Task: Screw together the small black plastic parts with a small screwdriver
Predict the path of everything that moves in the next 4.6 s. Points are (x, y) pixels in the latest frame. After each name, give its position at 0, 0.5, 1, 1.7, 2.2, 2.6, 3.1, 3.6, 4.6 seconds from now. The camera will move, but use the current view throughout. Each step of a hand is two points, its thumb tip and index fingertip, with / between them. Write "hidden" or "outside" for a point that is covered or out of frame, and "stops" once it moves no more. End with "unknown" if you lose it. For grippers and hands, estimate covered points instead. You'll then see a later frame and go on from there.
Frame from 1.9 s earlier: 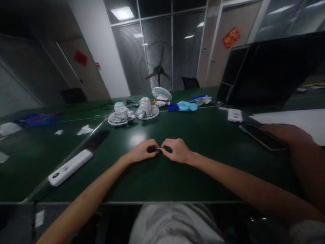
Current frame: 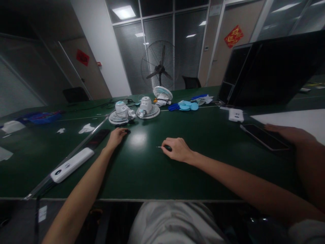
small black plastic part: hidden hidden hidden hidden hidden hidden (125, 131) (125, 131) (145, 137)
left hand: (127, 133)/(128, 130) (123, 132)/(121, 129) (126, 129)/(125, 128) (122, 128)/(124, 127) (122, 128)/(124, 126) (123, 129)/(125, 127) (126, 129)/(125, 127) (125, 131)/(126, 128) (143, 138)/(146, 131)

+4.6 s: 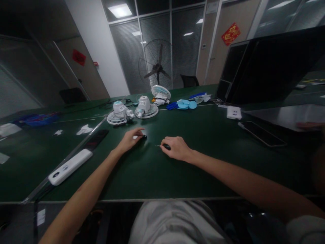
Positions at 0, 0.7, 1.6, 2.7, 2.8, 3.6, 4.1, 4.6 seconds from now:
small black-handled screwdriver: (166, 146) (167, 144) (166, 146) (167, 148) (167, 148) (166, 150) (173, 137) (171, 139)
small black plastic part: (144, 137) (151, 143) (151, 145) (152, 148) (152, 148) (152, 145) (154, 153) (150, 143)
left hand: (142, 137)/(145, 130) (154, 145)/(158, 142) (156, 147)/(158, 145) (157, 151)/(159, 148) (157, 151)/(159, 148) (157, 148)/(159, 147) (158, 156)/(162, 156) (150, 145)/(153, 144)
right hand: (161, 149)/(162, 146) (163, 147)/(163, 143) (162, 148)/(164, 144) (163, 148)/(163, 148) (163, 148)/(163, 147) (162, 150)/(162, 149) (168, 136)/(166, 137) (166, 138)/(165, 139)

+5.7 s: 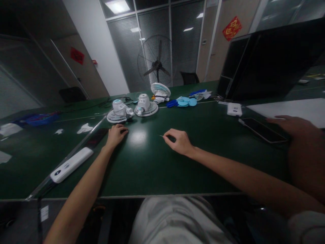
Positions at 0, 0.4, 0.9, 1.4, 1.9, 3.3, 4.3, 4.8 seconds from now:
small black plastic part: hidden hidden (122, 130) (136, 134) (150, 143) (154, 143) (124, 131) hidden
left hand: (127, 131)/(128, 130) (122, 128)/(122, 128) (122, 129)/(121, 129) (137, 135)/(137, 133) (154, 146)/(155, 144) (157, 146)/(160, 143) (119, 132)/(122, 131) (124, 128)/(125, 127)
right hand: (165, 137)/(164, 138) (165, 138)/(164, 139) (165, 138)/(164, 139) (163, 140)/(164, 140) (162, 146)/(163, 143) (164, 137)/(165, 136) stops

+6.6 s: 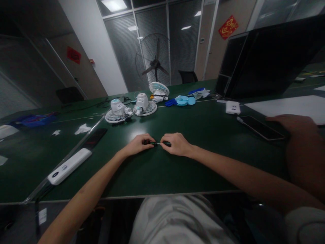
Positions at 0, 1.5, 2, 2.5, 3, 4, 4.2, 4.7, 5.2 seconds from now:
small black plastic part: (149, 142) (128, 130) (126, 131) hidden hidden hidden hidden hidden hidden
small black plastic part: hidden hidden hidden hidden hidden (126, 131) (129, 132) (149, 142) (149, 142)
left hand: (154, 147)/(156, 143) (130, 131)/(130, 130) (124, 134)/(122, 133) (126, 131)/(126, 129) (126, 131)/(126, 127) (126, 131)/(128, 129) (130, 133)/(130, 130) (153, 146)/(155, 142) (154, 145)/(156, 144)

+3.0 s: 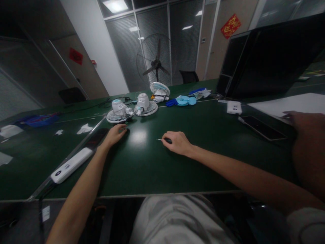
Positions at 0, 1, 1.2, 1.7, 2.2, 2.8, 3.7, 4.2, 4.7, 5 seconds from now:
small black plastic part: hidden (127, 131) (130, 132) (150, 141) (150, 142) (152, 142) (153, 140) (129, 130) stops
left hand: (127, 131)/(127, 127) (127, 131)/(129, 129) (131, 133)/(131, 130) (154, 145)/(156, 142) (154, 145)/(156, 143) (157, 147)/(159, 143) (156, 145)/(160, 141) (124, 132)/(127, 127) (124, 132)/(126, 131) (124, 129)/(125, 128)
right hand: (162, 142)/(163, 140) (162, 143)/(163, 140) (162, 143)/(163, 140) (161, 145)/(163, 143) (162, 146)/(163, 143) (161, 145)/(162, 143) (165, 137)/(166, 134) stops

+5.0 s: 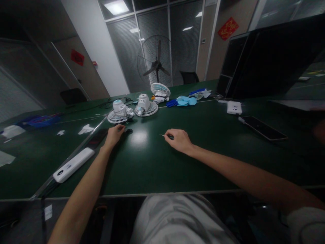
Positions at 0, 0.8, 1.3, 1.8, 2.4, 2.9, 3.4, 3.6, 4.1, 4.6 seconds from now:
small black-handled screwdriver: (170, 136) (169, 137) (169, 137) (174, 134) (169, 127) (168, 132) (168, 129) (168, 130) (167, 131) (165, 132)
small black plastic part: hidden (128, 131) (145, 133) (157, 133) (157, 128) (159, 133) stops
left hand: (125, 129)/(125, 128) (128, 130)/(127, 130) (146, 134)/(145, 135) (160, 133)/(163, 132) (159, 130)/(162, 122) (159, 136)/(163, 126) stops
right hand: (165, 139)/(165, 135) (164, 139)/(165, 136) (165, 138)/(166, 139) (169, 134)/(168, 135) (168, 127)/(166, 128) (168, 132)/(166, 133) (168, 130)/(165, 130) (168, 130)/(165, 131) stops

